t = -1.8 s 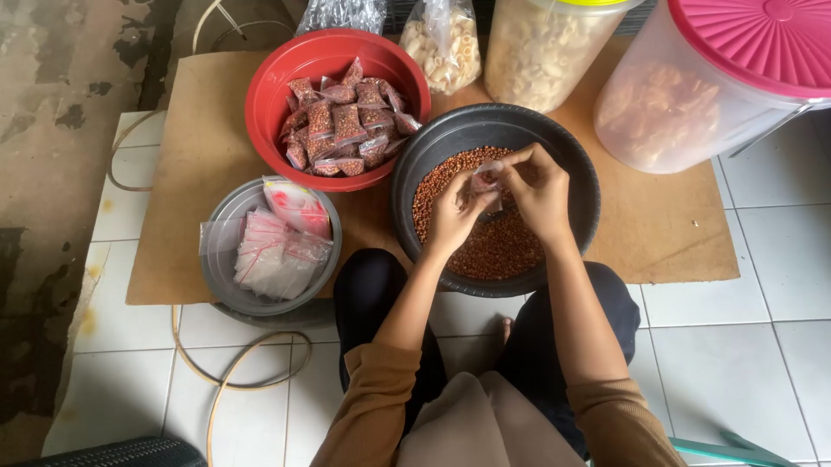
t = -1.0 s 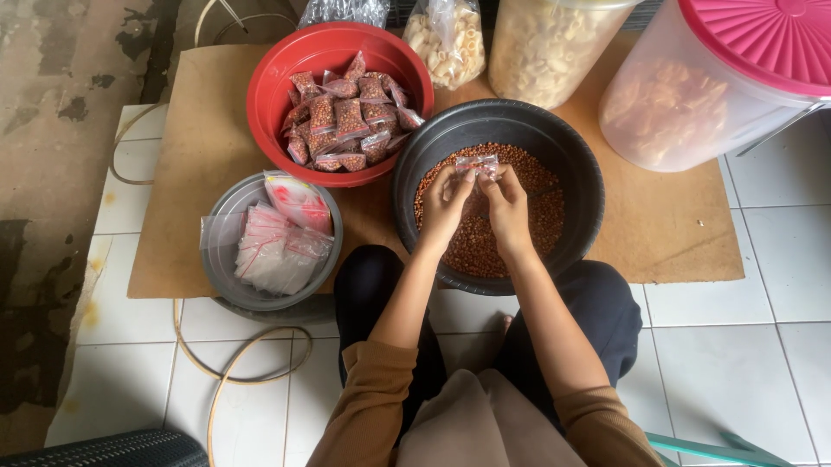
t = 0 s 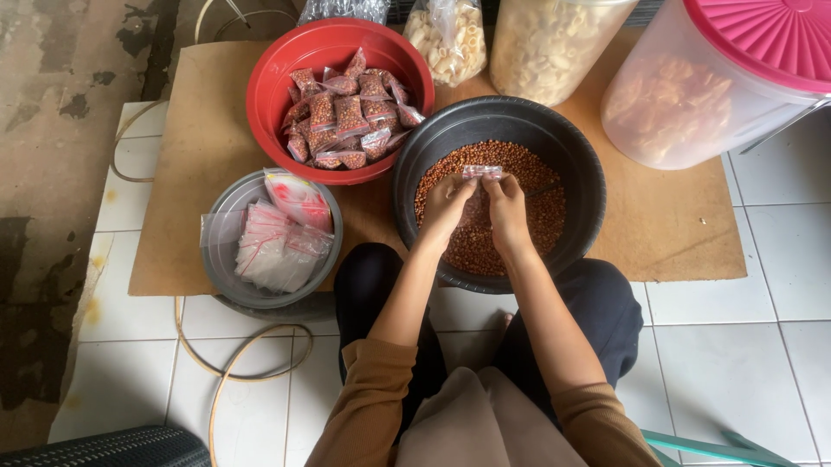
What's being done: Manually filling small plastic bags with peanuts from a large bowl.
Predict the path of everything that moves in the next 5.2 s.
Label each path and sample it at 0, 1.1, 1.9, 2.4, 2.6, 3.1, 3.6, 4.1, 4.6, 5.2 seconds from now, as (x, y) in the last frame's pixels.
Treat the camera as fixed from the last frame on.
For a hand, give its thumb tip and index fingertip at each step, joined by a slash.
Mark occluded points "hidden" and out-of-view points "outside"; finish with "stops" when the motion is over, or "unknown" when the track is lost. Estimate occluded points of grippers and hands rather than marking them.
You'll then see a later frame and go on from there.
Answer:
small clear plastic peanut bag: (479, 192) (475, 201) (477, 206) (477, 204) (476, 204) (477, 204) (475, 188) (473, 186) (468, 188) (371, 117)
left hand: (478, 182)/(477, 187) (471, 182)/(472, 189) (470, 186)/(466, 201) (472, 178)/(465, 197) (474, 179)/(471, 195) (472, 184)/(475, 187) (464, 173)/(463, 175) (460, 170)/(460, 172) (457, 175)/(455, 175) (360, 103)/(359, 102)
right hand: (486, 174)/(482, 177) (487, 177)/(481, 182) (482, 176)/(480, 182) (488, 177)/(483, 178) (485, 177)/(478, 181) (477, 179)/(475, 182) (488, 169)/(487, 173) (485, 168)/(485, 173) (480, 173)/(482, 177) (388, 106)/(389, 108)

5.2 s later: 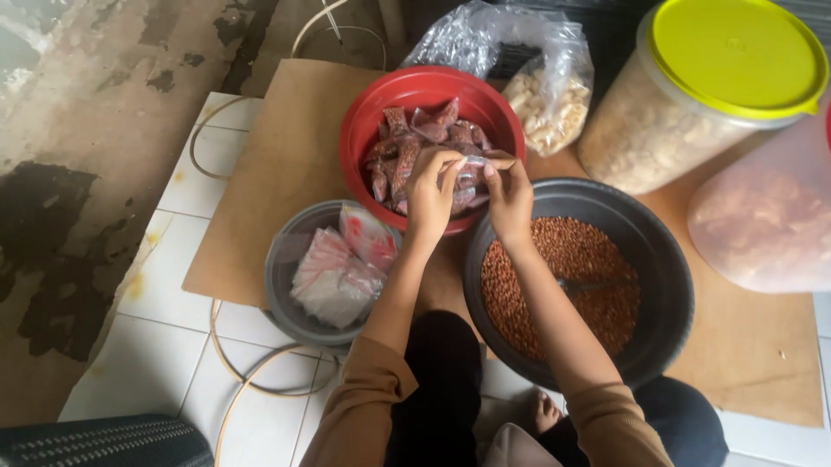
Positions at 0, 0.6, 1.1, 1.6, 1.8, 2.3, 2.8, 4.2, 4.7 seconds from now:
small clear plastic peanut bag: (471, 176) (461, 151) (470, 158) stops
small clear plastic peanut bag: hidden hidden hidden (417, 254) (468, 248) (589, 268) (588, 273) (567, 290) (553, 284)
left hand: (463, 160)/(463, 159) (389, 203)/(392, 193) (371, 278)/(369, 261) (441, 274)/(409, 229) (488, 269)/(465, 222) (601, 292)/(598, 249) (579, 281)/(571, 281) (552, 288)/(575, 265) (549, 289)/(554, 259)
right hand: (487, 165)/(487, 166) (464, 181)/(459, 170) (379, 257)/(374, 259) (420, 250)/(423, 228) (481, 248)/(478, 236) (587, 267)/(591, 260) (582, 295)/(589, 297) (555, 298)/(574, 291) (573, 288)/(577, 272)

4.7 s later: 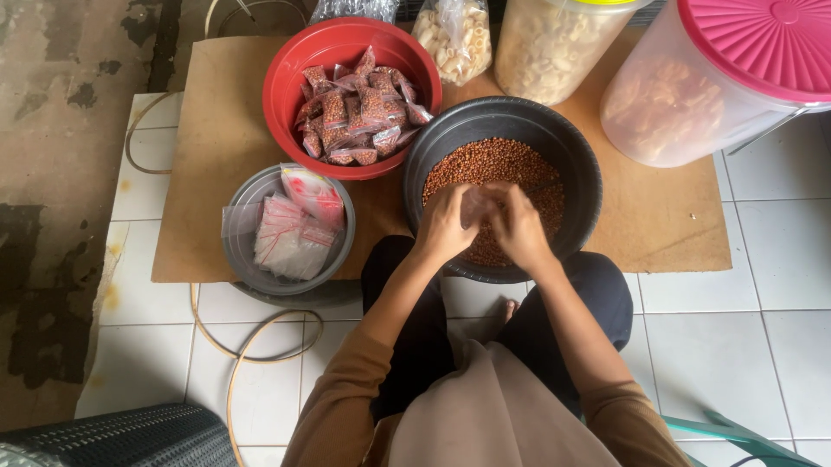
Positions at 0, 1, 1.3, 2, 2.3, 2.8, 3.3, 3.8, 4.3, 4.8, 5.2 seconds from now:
small clear plastic peanut bag: (476, 206) (434, 202) (450, 198) (464, 208) (465, 206) (457, 208) (468, 221) (464, 220) (462, 218) (465, 222) (474, 230)
metal spoon: hidden (487, 211) (481, 215) (484, 185) (501, 197) (510, 252) (521, 242) (507, 258) (509, 216) (506, 218) (510, 202)
left hand: (478, 214)/(473, 185) (430, 188)/(444, 178) (470, 195)/(455, 174) (489, 211)/(463, 189) (488, 207)/(464, 189) (479, 199)/(454, 193) (486, 215)/(463, 207) (484, 219)/(463, 199) (480, 220)/(459, 198) (484, 228)/(463, 200) (497, 235)/(476, 208)
right hand: (492, 205)/(490, 189) (483, 215)/(481, 210) (488, 218)/(482, 216) (492, 194)/(495, 186) (518, 208)/(525, 190) (530, 254)/(522, 240) (543, 256)/(539, 243) (529, 270)/(523, 260) (519, 217)/(522, 212) (511, 218)/(515, 219) (517, 209)/(522, 207)

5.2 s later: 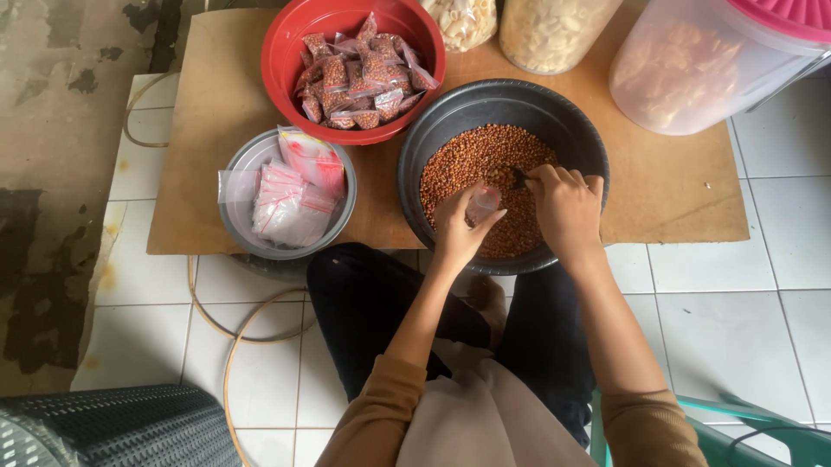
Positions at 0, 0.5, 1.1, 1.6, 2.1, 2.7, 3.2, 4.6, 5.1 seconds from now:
small clear plastic peanut bag: (482, 206) (483, 206) (480, 208) (476, 208) (476, 206) (465, 198) (472, 208) (480, 207) (479, 206)
metal spoon: (521, 175) (516, 166) (512, 204) (515, 190) (512, 179) (520, 182) (500, 208) (524, 172) (509, 201)
left hand: (506, 212)/(484, 182) (507, 212)/(483, 185) (502, 211)/(481, 185) (498, 211)/(475, 184) (499, 210)/(474, 183) (483, 199)/(464, 175) (487, 213)/(475, 183) (501, 212)/(484, 184) (499, 212)/(482, 182)
right hand: (529, 183)/(534, 180) (529, 176)/(534, 171) (518, 209)/(520, 206) (523, 190)/(522, 189) (529, 177)/(527, 175) (531, 181)/(532, 176) (501, 207)/(498, 208) (552, 173)/(545, 164) (514, 206)/(510, 205)

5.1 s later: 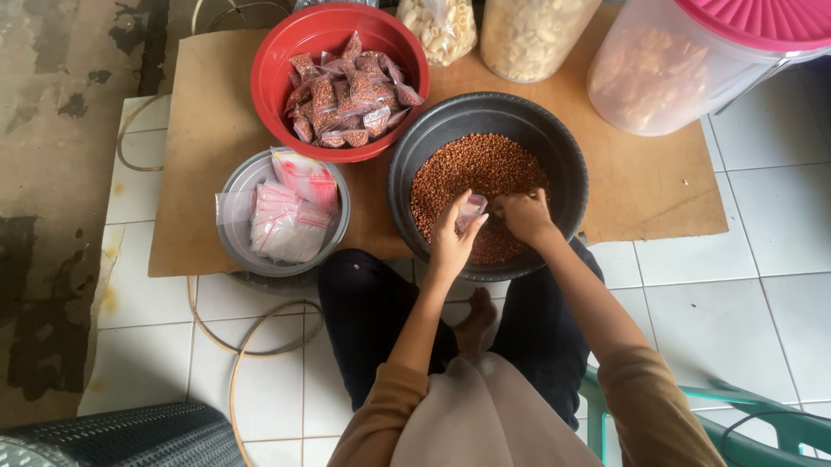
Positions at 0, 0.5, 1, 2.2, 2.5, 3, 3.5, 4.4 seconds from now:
metal spoon: (497, 208) (517, 193) (487, 190) (505, 185) (516, 169) (502, 172) (499, 166) hidden
left hand: (488, 219)/(471, 192) (494, 221)/(474, 195) (493, 216)/(475, 193) (442, 189)/(479, 192) (455, 192)/(484, 198) (454, 198)/(483, 204) (457, 196)/(483, 196) (440, 194)/(467, 188)
right hand: (502, 211)/(498, 211) (523, 185)/(525, 186) (510, 177)/(504, 175) (504, 179)/(509, 179) (515, 163)/(524, 157) (507, 172)/(512, 161) (511, 160)/(515, 152) (470, 182)/(453, 180)

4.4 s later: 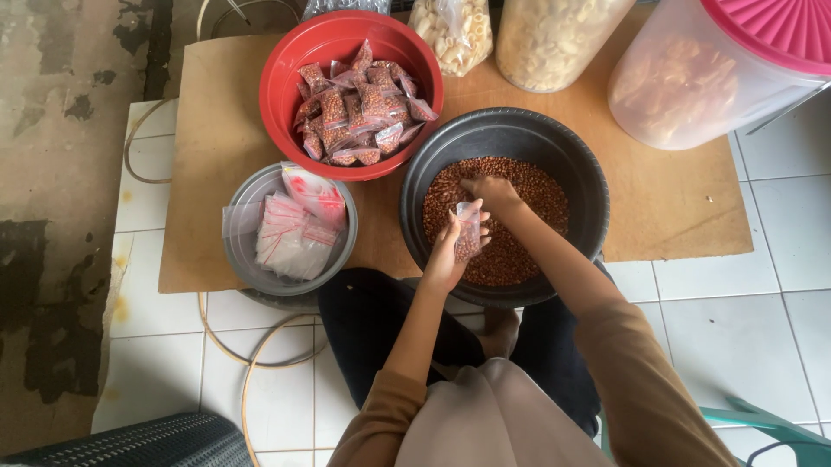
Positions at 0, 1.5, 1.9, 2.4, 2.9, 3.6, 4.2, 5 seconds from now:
small clear plastic peanut bag: (467, 231) (469, 232) (481, 236) stops
metal spoon: hidden (518, 204) (531, 190) (505, 197) (530, 180) (513, 205) (545, 185) (509, 190)
left hand: (451, 212)/(478, 204) (454, 212)/(481, 204) (470, 216)/(495, 209) (474, 218)/(498, 213) (469, 219)/(496, 212) (473, 215)/(499, 214) stops
right hand: (480, 190)/(462, 188) (528, 203)/(515, 195) (536, 189)/(523, 186) (520, 183)/(506, 184) (551, 183)/(543, 173) (515, 211)/(508, 208) (549, 185)/(534, 178) (522, 176)/(507, 175)

